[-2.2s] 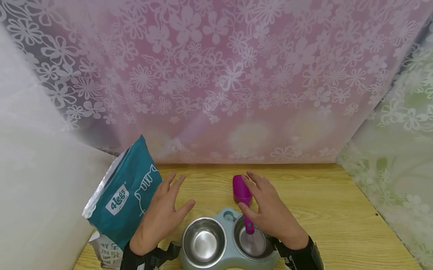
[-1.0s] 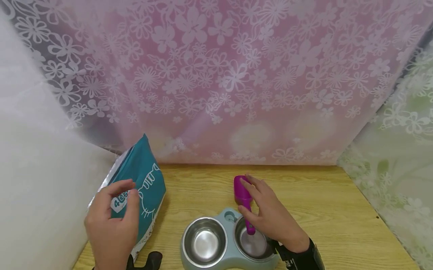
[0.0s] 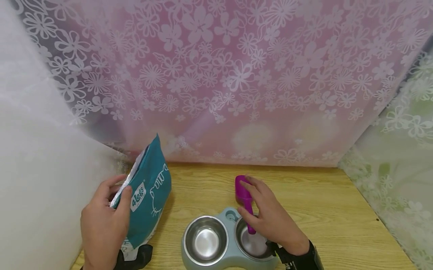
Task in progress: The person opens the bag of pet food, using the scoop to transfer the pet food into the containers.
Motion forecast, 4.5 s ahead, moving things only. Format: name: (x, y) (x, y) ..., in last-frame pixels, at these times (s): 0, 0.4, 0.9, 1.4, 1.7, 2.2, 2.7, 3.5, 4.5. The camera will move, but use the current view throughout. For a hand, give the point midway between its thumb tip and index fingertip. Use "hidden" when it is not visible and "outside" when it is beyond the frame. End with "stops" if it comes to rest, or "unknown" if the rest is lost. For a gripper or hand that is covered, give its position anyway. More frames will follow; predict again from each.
teal and white pet food bag: (142, 198) (151, 198) (149, 196) (157, 203) (160, 202) (161, 203) (165, 203) stops
left hand: (130, 180) (149, 183) (180, 193) (195, 212) (201, 216) (194, 219) stops
right hand: (242, 195) (240, 196) (214, 208) (200, 220) (201, 225) (197, 226) (195, 225) (194, 225) (199, 232)

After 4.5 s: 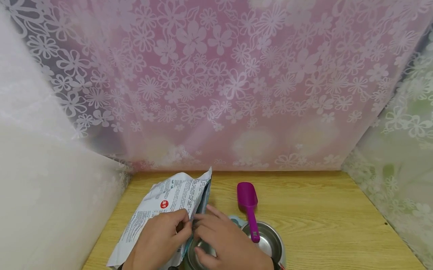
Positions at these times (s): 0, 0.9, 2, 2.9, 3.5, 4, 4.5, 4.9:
teal and white pet food bag: (164, 211) (171, 216) (164, 220) (162, 223) (164, 221) (161, 221) (163, 221) (166, 220)
magenta plastic scoop: (249, 207) (249, 207) (249, 207) (246, 205) (265, 179) (248, 194) (225, 215) (206, 211)
left hand: (191, 227) (188, 217) (154, 211) (158, 214) (161, 213) (159, 212) (160, 214) (163, 215)
right hand: (198, 241) (189, 240) (224, 219) (256, 230) (306, 189) unknown

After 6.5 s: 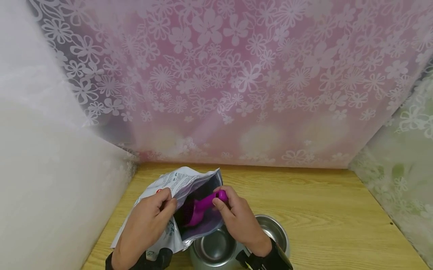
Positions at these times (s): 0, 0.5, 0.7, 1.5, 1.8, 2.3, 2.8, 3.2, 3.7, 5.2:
magenta plastic scoop: (200, 207) (200, 210) (201, 209) (210, 203) (219, 202) (230, 200) (242, 197) (254, 199) (276, 206) (259, 220)
right hand: (217, 197) (222, 198) (225, 197) (247, 191) (257, 189) (274, 186) (287, 183) (300, 182) (321, 185) (293, 198)

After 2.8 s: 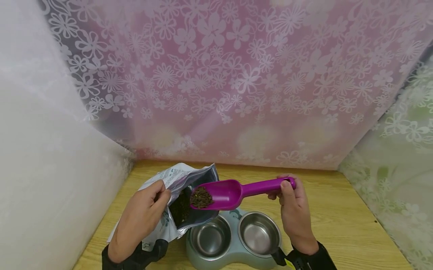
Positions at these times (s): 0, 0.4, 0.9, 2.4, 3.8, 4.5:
magenta plastic scoop: (241, 192) (252, 195) (272, 201) (255, 215) (250, 215) (249, 214)
right hand: (283, 180) (295, 179) (314, 182) (288, 194) (280, 197) (280, 199)

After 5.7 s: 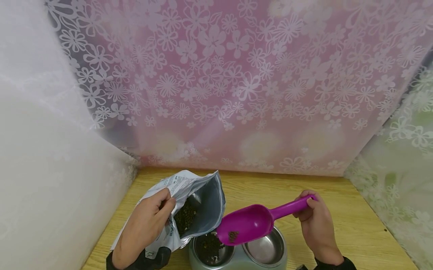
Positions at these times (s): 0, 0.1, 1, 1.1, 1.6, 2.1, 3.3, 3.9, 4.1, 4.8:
magenta plastic scoop: (271, 217) (271, 216) (255, 227) (254, 227) (277, 207) (251, 198) (206, 214) (206, 214) (206, 213) (203, 217)
left hand: (175, 204) (175, 204) (174, 203) (174, 203) (175, 204) (176, 204) (180, 206) (182, 207) stops
right hand: (307, 195) (308, 194) (288, 216) (287, 218) (319, 191) (296, 190) (219, 214) (221, 209) (221, 208) (218, 211)

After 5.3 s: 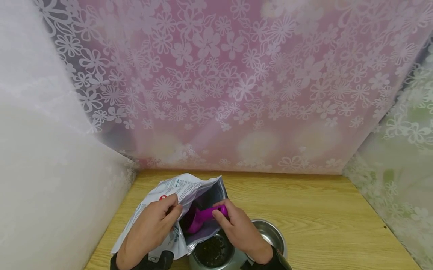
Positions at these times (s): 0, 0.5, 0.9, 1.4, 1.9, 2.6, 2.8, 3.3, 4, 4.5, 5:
magenta plastic scoop: (201, 217) (201, 215) (200, 215) (213, 209) (223, 205) (231, 204) (235, 203) (245, 203) (269, 204) (296, 209) (298, 222)
right hand: (216, 211) (220, 206) (224, 202) (241, 195) (253, 190) (264, 187) (269, 186) (281, 185) (309, 188) (338, 194) (330, 203)

